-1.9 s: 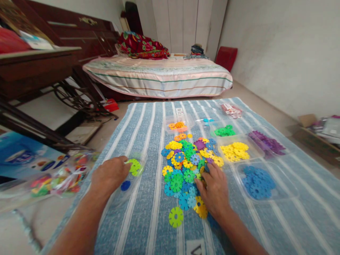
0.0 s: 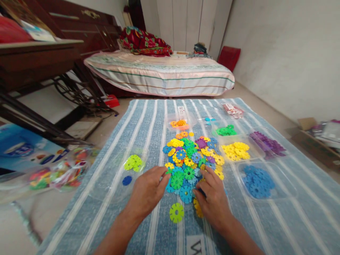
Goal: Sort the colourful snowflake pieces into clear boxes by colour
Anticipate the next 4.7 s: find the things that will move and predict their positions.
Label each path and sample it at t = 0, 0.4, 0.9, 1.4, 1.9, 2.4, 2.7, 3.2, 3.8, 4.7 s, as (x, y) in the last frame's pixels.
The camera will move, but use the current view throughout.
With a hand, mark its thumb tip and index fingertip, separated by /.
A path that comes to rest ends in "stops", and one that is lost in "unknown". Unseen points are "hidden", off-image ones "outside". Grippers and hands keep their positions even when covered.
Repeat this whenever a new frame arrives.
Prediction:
light blue snowflake piece: hidden hidden hidden hidden (195, 196) (203, 117) stops
green snowflake piece: hidden hidden hidden hidden hidden hidden hidden hidden (202, 155) (228, 132)
right hand: (197, 190)/(195, 189) (196, 192)/(194, 190) (200, 186)/(203, 192) (200, 185)/(198, 189) (200, 193)/(198, 196) (207, 117)/(209, 118) (196, 149)/(195, 150) (188, 179)/(185, 176) (200, 154)/(198, 151) (219, 130)/(220, 130)

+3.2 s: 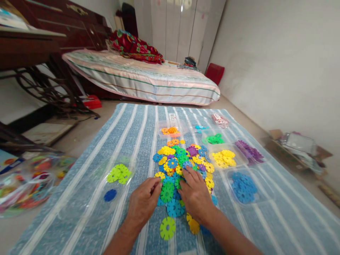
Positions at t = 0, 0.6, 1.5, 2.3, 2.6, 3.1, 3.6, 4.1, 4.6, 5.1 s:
lime green snowflake piece: (167, 228) (167, 228) (167, 228) (165, 233) (180, 203) (184, 190) (122, 174) hidden hidden hidden
green snowflake piece: hidden (196, 164) (220, 141) hidden hidden hidden hidden hidden hidden hidden
left hand: (160, 184)/(162, 183) (160, 184)/(162, 183) (160, 184)/(162, 183) (160, 184)/(162, 182) (159, 184)/(161, 183) (168, 188)/(170, 185) (120, 171)/(121, 169) (127, 169)/(125, 167) (171, 190)/(171, 192) (161, 185)/(160, 185)
right hand: (180, 190)/(178, 187) (194, 163)/(192, 160) (212, 140)/(213, 140) (160, 237)/(163, 230) (180, 199)/(182, 208) (183, 180)/(184, 189) (202, 184)/(199, 191) (204, 217)/(202, 223) (199, 229)/(197, 228) (194, 221)/(194, 220)

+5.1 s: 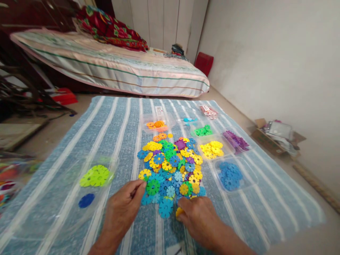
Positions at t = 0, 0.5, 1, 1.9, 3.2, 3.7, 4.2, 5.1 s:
yellow snowflake piece: (180, 212) (217, 147) hidden hidden hidden hidden hidden hidden
left hand: (146, 184)/(145, 184) (145, 184)/(146, 185) (145, 184)/(146, 185) (175, 194)/(177, 196) (183, 199)/(182, 200) (175, 192)/(175, 196) (168, 188)/(170, 187) (161, 185)/(164, 187)
right hand: (182, 215)/(182, 214) (215, 153)/(216, 151) (190, 195)/(189, 187) (185, 195)/(185, 199) (189, 195)/(190, 197) (187, 197)/(186, 194) (202, 148)/(202, 149) (176, 210)/(176, 215)

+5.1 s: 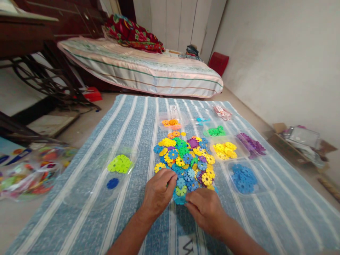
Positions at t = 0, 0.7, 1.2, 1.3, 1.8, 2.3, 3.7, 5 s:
lime green snowflake piece: (181, 190) (181, 190) (181, 190) (181, 190) (181, 190) (180, 190) (161, 190) hidden
light blue snowflake piece: (181, 200) (182, 170) (199, 118) (199, 118) hidden hidden hidden hidden
left hand: (175, 177)/(177, 179) (173, 176)/(175, 179) (173, 176)/(175, 179) (173, 175)/(175, 178) (174, 175)/(175, 178) (172, 175)/(175, 177) (158, 186)/(158, 179) (159, 175)/(161, 178)
right hand: (188, 201)/(188, 207) (191, 169)/(191, 174) (202, 143)/(201, 144) (202, 159)/(201, 162) (188, 205)/(188, 204) (180, 202)/(181, 196) (182, 215)/(179, 213) (186, 184)/(186, 189)

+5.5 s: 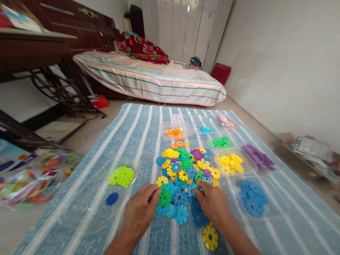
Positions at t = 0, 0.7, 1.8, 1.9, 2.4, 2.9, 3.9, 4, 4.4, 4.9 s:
yellow snowflake piece: (210, 237) (210, 237) (212, 237) (213, 236) (211, 226) hidden hidden hidden hidden hidden
light blue snowflake piece: (198, 188) (205, 128) hidden hidden hidden hidden hidden hidden hidden hidden
blue snowflake piece: hidden hidden hidden hidden (212, 238) (212, 233) (246, 207) hidden hidden hidden
blue snowflake piece: hidden hidden (206, 212) (206, 212) (206, 212) (206, 212) (206, 212) (206, 212) (204, 211) (257, 193)
right hand: (197, 189)/(199, 189) (210, 126)/(213, 127) (213, 242)/(213, 233) (213, 242)/(213, 234) (215, 219)/(216, 229) (218, 229)/(219, 224) (238, 208)/(238, 206) (215, 220)/(214, 213) (207, 220)/(207, 218) (255, 201)/(253, 197)

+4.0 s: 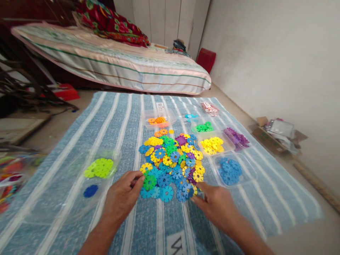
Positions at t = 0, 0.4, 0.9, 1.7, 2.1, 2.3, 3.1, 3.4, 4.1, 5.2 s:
blue snowflake piece: (188, 190) (186, 190) (229, 167) hidden hidden hidden hidden hidden hidden hidden
small yellow snowflake piece: (202, 186) (202, 186) (202, 186) (204, 179) hidden hidden hidden hidden hidden hidden
yellow snowflake piece: (198, 176) (198, 176) (198, 176) (198, 176) (198, 176) (196, 175) (218, 144) hidden hidden hidden
right hand: (196, 196)/(195, 191) (189, 198)/(189, 196) (228, 175)/(227, 172) (207, 176)/(207, 183) (206, 174)/(204, 169) (203, 178)/(201, 173) (217, 153)/(219, 151) (195, 180)/(199, 177) (193, 180)/(199, 177) (194, 184)/(190, 179)

